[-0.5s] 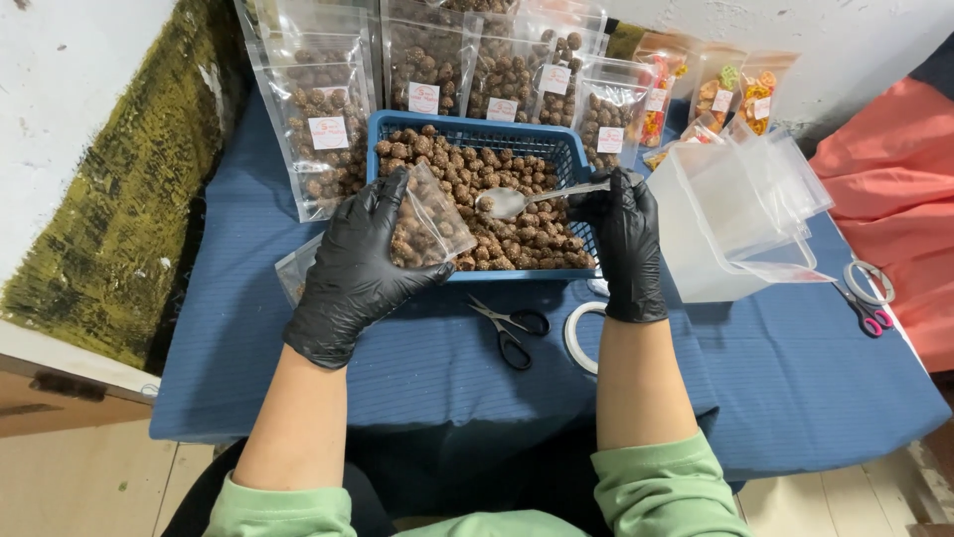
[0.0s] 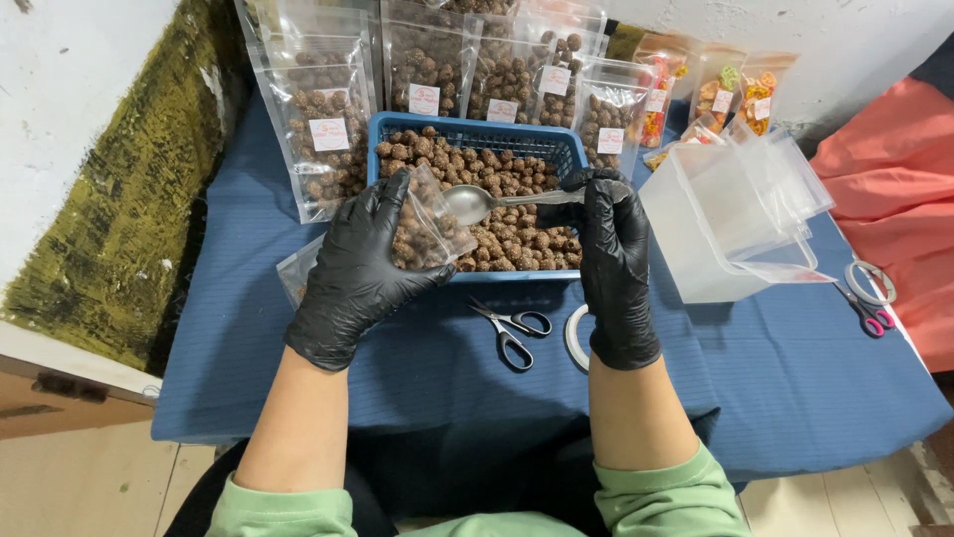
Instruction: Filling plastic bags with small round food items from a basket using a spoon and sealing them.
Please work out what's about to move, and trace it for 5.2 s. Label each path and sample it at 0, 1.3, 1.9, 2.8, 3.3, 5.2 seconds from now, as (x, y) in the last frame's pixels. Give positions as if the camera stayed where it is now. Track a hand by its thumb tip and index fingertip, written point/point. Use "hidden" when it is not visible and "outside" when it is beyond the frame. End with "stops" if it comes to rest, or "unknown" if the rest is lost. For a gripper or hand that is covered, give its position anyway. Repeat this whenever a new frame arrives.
clear zip pouch of brown snack balls: (400, 236) (410, 208) (407, 262) (510, 164) (521, 141) (448, 223)
metal spoon: (514, 200) (530, 231) stops
left hand: (460, 273)/(408, 166) (441, 244)/(285, 142) (354, 238)/(222, 138) (511, 256)/(496, 225) (478, 249)/(475, 226) (485, 274)/(421, 164)
right hand: (598, 184)/(576, 175) (463, 264)/(467, 276) (467, 271)/(451, 260) (500, 276)/(510, 218) (519, 243)/(534, 233) (402, 299)/(414, 280)

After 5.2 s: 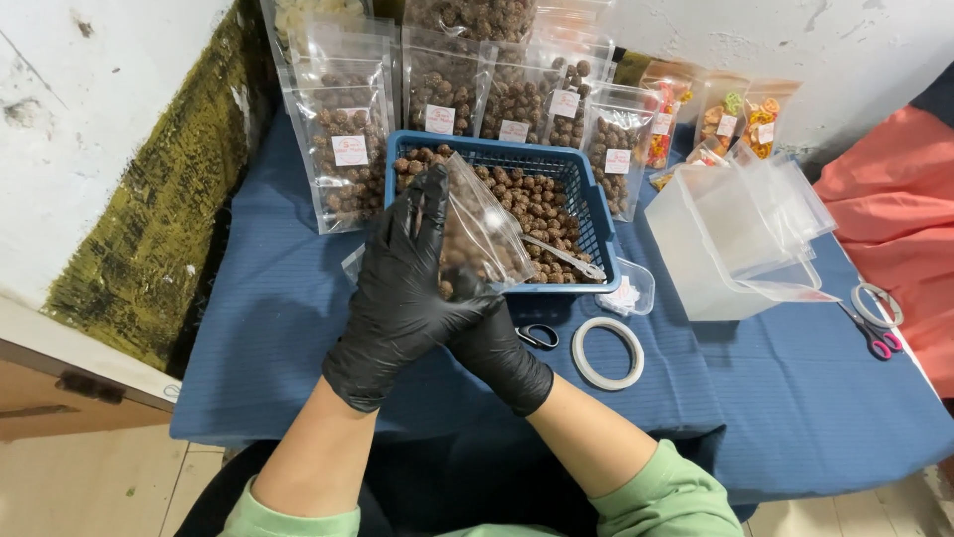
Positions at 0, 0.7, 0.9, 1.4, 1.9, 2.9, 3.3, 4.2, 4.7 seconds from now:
clear zip pouch of brown snack balls: (459, 236) (413, 248) (411, 246) (407, 247) (408, 251) (416, 252) stops
metal spoon: (549, 248) (531, 238) (530, 236) (523, 227) (524, 226) (493, 235) (553, 214) (542, 222) (541, 221)
left hand: (494, 285)/(436, 179) (444, 291)/(407, 183) (440, 295)/(406, 180) (429, 296)/(394, 184) (445, 294)/(406, 193) (464, 291)/(416, 193) stops
right hand: (414, 308)/(425, 290) (557, 253)/(563, 250) (561, 252)/(559, 245) (555, 240)/(543, 230) (555, 238)/(544, 229) (526, 253)/(510, 242) (580, 234)/(571, 220) (569, 233)/(559, 224) (566, 233)/(557, 224)

